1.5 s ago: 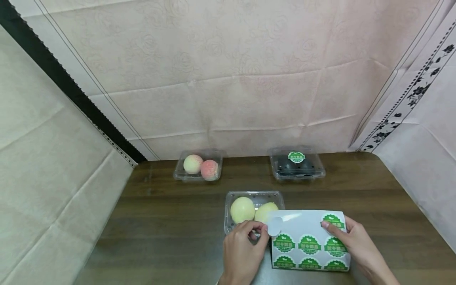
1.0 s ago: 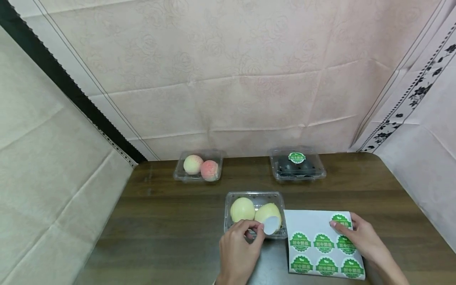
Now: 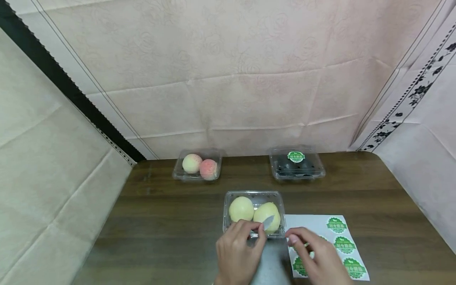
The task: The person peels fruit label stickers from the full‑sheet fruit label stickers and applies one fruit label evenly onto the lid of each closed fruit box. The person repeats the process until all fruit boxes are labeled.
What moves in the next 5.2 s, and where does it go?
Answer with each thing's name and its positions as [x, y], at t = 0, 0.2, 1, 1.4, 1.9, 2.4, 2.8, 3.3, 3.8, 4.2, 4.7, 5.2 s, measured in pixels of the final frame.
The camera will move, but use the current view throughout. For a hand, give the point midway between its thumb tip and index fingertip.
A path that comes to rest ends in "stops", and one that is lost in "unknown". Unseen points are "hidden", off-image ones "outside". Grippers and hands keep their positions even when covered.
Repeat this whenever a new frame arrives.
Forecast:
round green fruit label: [268, 222] [272, 223] [273, 222] [269, 231] [266, 230] [265, 231] [265, 229] [263, 227] [260, 220] [257, 212] [257, 209] [255, 207]
left hand: [259, 227] [261, 230] [271, 239] [254, 223] [252, 229] [253, 231] [254, 230] [252, 229] [248, 222] [246, 215] [246, 211] [243, 208]
right hand: [287, 234] [272, 238] [273, 230] [276, 233] [275, 235] [275, 230] [270, 230] [271, 227] [267, 221] [263, 215] [265, 211] [263, 208]

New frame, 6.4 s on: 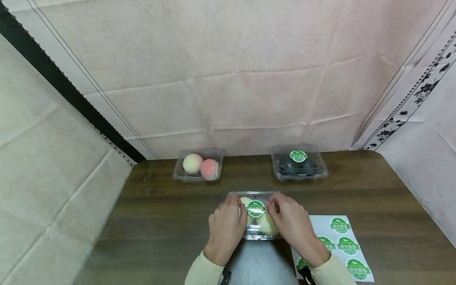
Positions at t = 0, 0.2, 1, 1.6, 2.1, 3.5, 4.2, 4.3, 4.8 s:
left hand: [239, 206] [238, 201] [238, 195] [234, 194] [229, 198] [258, 217] [239, 210] [239, 211] [239, 216]
right hand: [265, 205] [267, 201] [268, 196] [272, 195] [277, 200] [254, 208] [272, 206] [272, 207] [273, 214]

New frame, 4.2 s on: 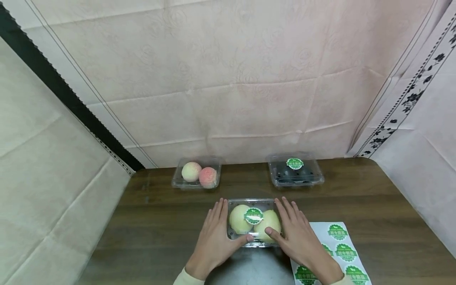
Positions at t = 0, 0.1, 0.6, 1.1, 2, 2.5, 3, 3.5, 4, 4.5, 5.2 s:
round green fruit label: [254, 215] [254, 215] [253, 216] [253, 216] [252, 212] [247, 204] [246, 195] [245, 190] [245, 185] [245, 181] [245, 173]
clear box of yellow pears: [254, 222] [254, 222] [255, 223] [256, 223] [254, 219] [249, 210] [248, 201] [247, 196] [247, 191] [246, 186] [246, 179]
left hand: [237, 216] [237, 217] [237, 222] [237, 228] [234, 226] [231, 218] [228, 208] [228, 206] [231, 203] [232, 199] [231, 190]
right hand: [270, 211] [270, 213] [271, 220] [272, 223] [269, 224] [266, 216] [265, 206] [265, 204] [264, 202] [262, 197] [261, 189]

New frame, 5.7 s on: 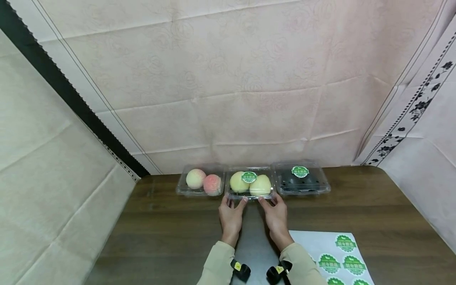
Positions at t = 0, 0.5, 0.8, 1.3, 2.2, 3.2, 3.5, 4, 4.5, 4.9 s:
left hand: [235, 194] [235, 193] [235, 192] [233, 194] [237, 206] [217, 213] [209, 210] [199, 202] [193, 192] [194, 188]
right hand: [265, 194] [265, 192] [264, 191] [266, 192] [260, 205] [248, 217] [238, 213] [222, 206] [216, 199] [217, 194]

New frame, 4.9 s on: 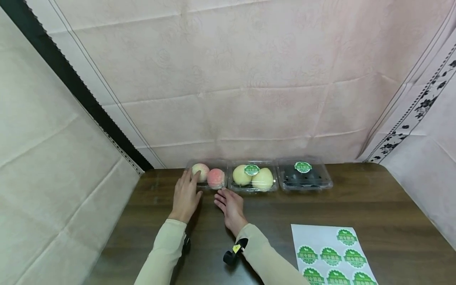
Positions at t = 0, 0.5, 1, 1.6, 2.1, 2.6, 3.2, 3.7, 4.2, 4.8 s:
clear box of peaches: [207, 175] [207, 175] [206, 176] [203, 181] [202, 186] [200, 192] [200, 199] [202, 204] [202, 209] [203, 212]
left hand: [198, 182] [198, 180] [197, 183] [193, 188] [191, 194] [189, 202] [192, 208] [177, 196] [174, 203] [177, 206]
right hand: [220, 188] [221, 186] [220, 189] [216, 195] [216, 202] [215, 208] [217, 217] [220, 223] [221, 229] [227, 228]

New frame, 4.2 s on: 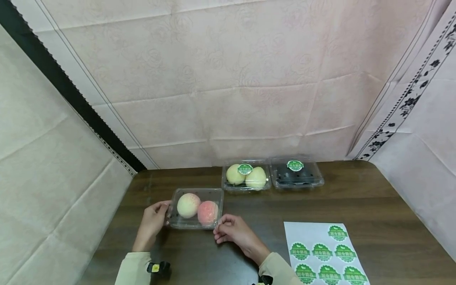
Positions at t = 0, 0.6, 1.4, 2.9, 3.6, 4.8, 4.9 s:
clear box of peaches: [196, 208] [197, 212] [198, 218] [221, 225] [233, 226] [249, 227] [250, 227]
left hand: [168, 203] [171, 206] [172, 212] [193, 219] [204, 219] [219, 222] [219, 222]
right hand: [215, 228] [221, 227] [223, 210] [247, 215] [259, 218] [275, 218] [276, 218]

